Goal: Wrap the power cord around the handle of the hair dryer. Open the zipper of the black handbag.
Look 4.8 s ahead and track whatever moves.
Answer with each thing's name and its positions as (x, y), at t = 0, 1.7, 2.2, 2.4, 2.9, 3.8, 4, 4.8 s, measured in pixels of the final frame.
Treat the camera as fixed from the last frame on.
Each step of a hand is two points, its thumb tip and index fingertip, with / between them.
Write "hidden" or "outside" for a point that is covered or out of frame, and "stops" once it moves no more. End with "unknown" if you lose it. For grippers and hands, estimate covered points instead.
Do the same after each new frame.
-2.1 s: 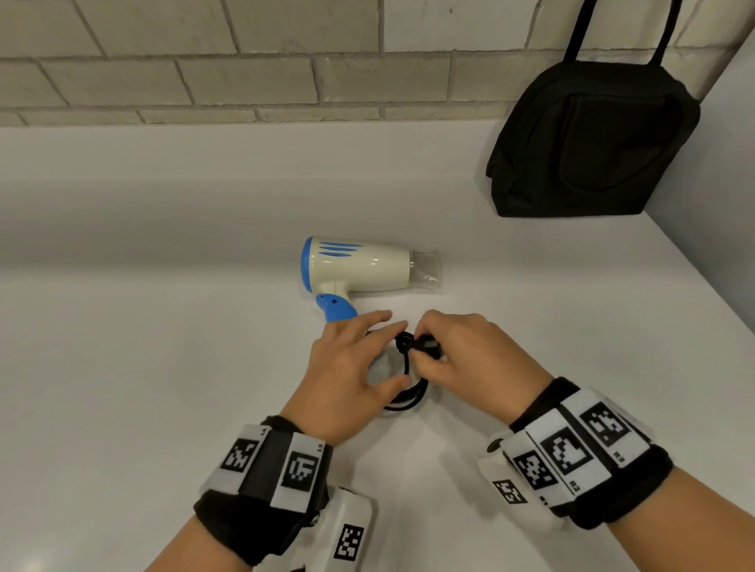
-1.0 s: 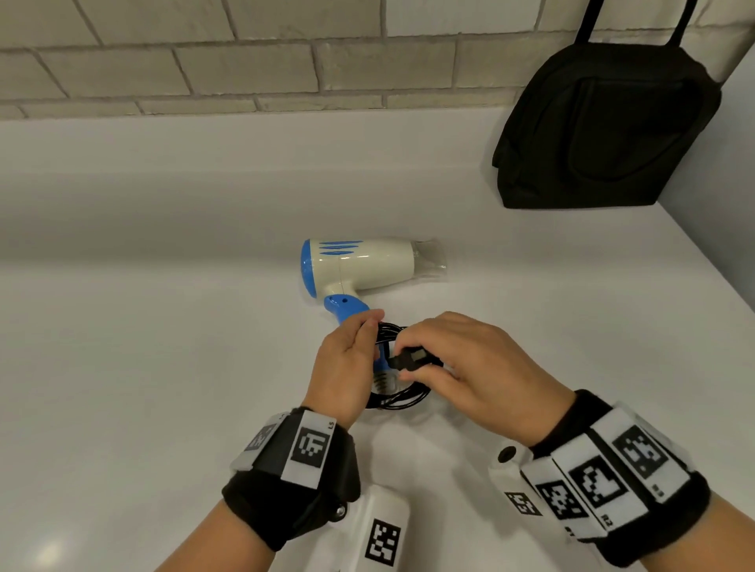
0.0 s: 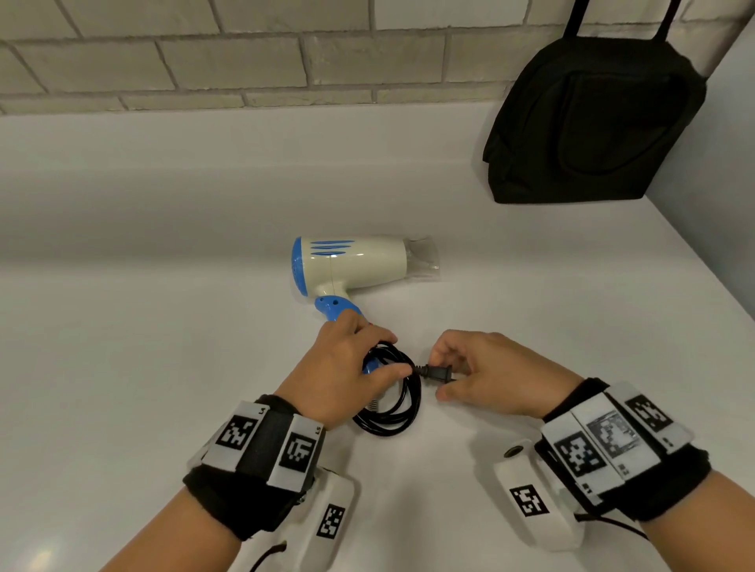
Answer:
black zippered handbag: (592, 121) (602, 198) (682, 262) (610, 260) (604, 262) (620, 248) (633, 222) (643, 234)
left hand: (415, 365)/(401, 330) (375, 274)/(386, 271) (589, 305)/(589, 174) (549, 279)/(517, 170) (534, 278)/(566, 208) (507, 267)/(565, 203) (511, 271)/(572, 201) (711, 100)/(720, 95)
right hand: (428, 390)/(426, 369) (654, 165)/(628, 150) outside (700, 305)/(668, 306) (681, 310)/(658, 299) outside/(706, 256) outside outside

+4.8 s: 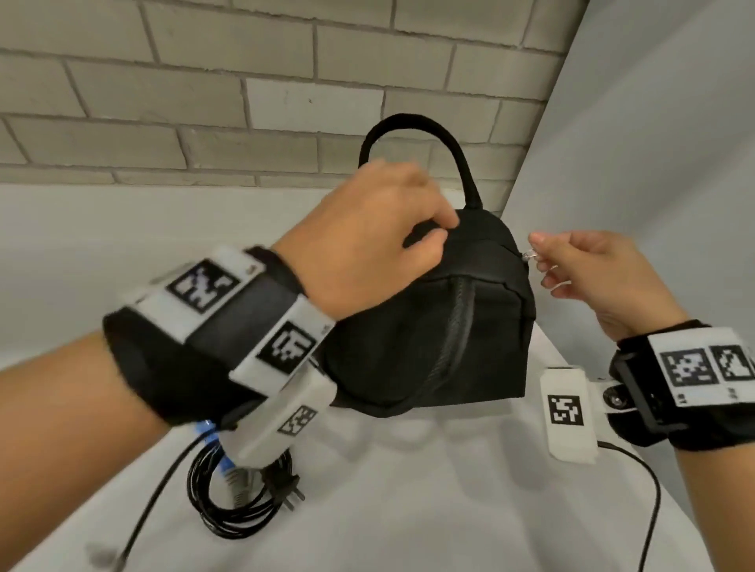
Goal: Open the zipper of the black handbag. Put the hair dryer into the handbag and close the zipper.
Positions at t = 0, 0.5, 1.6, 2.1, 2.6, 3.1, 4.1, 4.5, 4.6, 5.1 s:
white and blue hair dryer: (210, 433) (210, 433) (210, 433) (210, 433) (210, 433) (210, 433) (210, 433) (197, 357) (197, 360) (158, 329)
black coiled power cord with plug: (238, 489) (238, 489) (238, 489) (238, 489) (238, 489) (238, 489) (238, 489) (251, 477) (249, 484) (218, 491)
black zippered handbag: (431, 316) (455, 329) (424, 320) (444, 315) (421, 324) (410, 317) (396, 327) stops
left hand: (448, 223)/(461, 217) (545, 253)/(522, 252) (506, 223)/(504, 226) (462, 206)/(462, 214) (293, 278)/(295, 284) (310, 296)/(315, 301) (205, 416)/(166, 439) (228, 377)/(207, 400) (233, 383)/(211, 401) (182, 394)/(159, 395)
right hand: (528, 230)/(533, 261) (538, 225)/(544, 261) (544, 264)/(490, 269) (549, 279)/(525, 284) (537, 287)/(528, 297) (456, 280)/(458, 293) (399, 389)/(370, 376) (237, 490)/(262, 426) (223, 489)/(258, 453) (153, 457)/(184, 379)

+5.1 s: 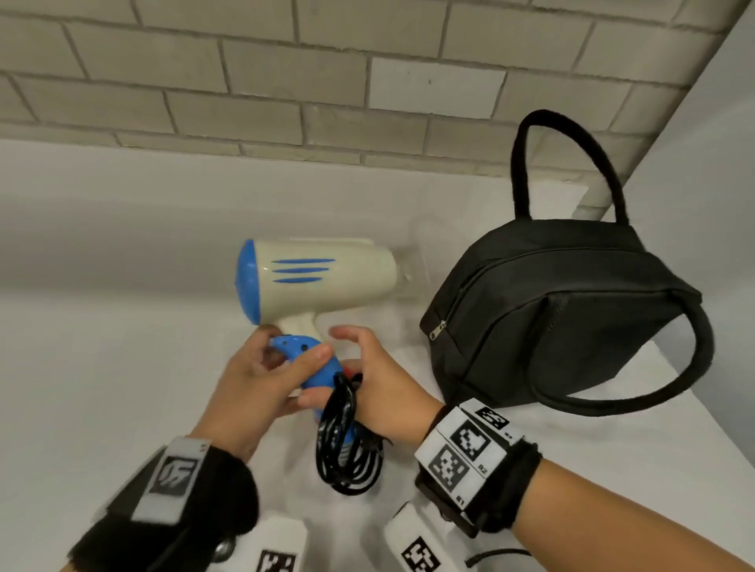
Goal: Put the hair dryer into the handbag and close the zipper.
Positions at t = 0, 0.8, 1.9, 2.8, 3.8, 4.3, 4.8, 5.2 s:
white and blue hair dryer: (319, 287) outside (506, 198) (470, 273) (468, 276) hidden hidden hidden
black coiled power cord with plug: (348, 439) outside (559, 304) hidden hidden hidden hidden hidden
black zippered handbag: (552, 313) (577, 320) (549, 341) (541, 335) (514, 324) (481, 320) (463, 322) (464, 324)
left hand: (329, 348)/(310, 346) (569, 325)/(545, 234) (485, 339)/(539, 315) (478, 242)/(494, 260) (450, 245)/(434, 253) (412, 261)/(425, 243) (412, 273)/(412, 231) (378, 346)/(371, 369)
right hand: (300, 399)/(319, 336) outside (516, 284)/(506, 226) (522, 347)/(502, 321) (586, 244)/(576, 220) (493, 340)/(449, 292) (470, 318)/(468, 297) (471, 252)/(459, 243)

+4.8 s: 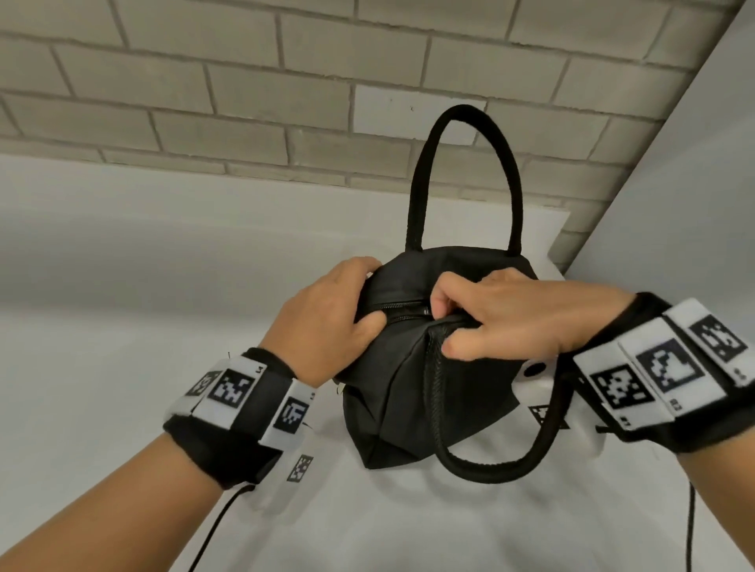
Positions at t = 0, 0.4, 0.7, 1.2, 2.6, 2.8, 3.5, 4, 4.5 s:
black zippered handbag: (431, 354) (432, 355) (442, 355) (458, 351) (452, 354) (454, 355) (456, 349) (454, 351) (452, 343)
left hand: (383, 300)/(385, 258) (348, 374)/(341, 397) (349, 374)/(347, 402) (351, 328)/(341, 360) (353, 354)/(361, 352) (352, 352)/(358, 354) (353, 355)/(345, 334) (361, 344)/(357, 343) (351, 344)/(346, 344)
right hand: (435, 350)/(437, 328) (437, 283)/(426, 274) (381, 395)/(370, 355) (353, 346)/(373, 348) (335, 325)/(324, 322) (338, 332)/(323, 323) (351, 322)/(362, 339) (378, 281)/(399, 302) (525, 233)/(534, 255)

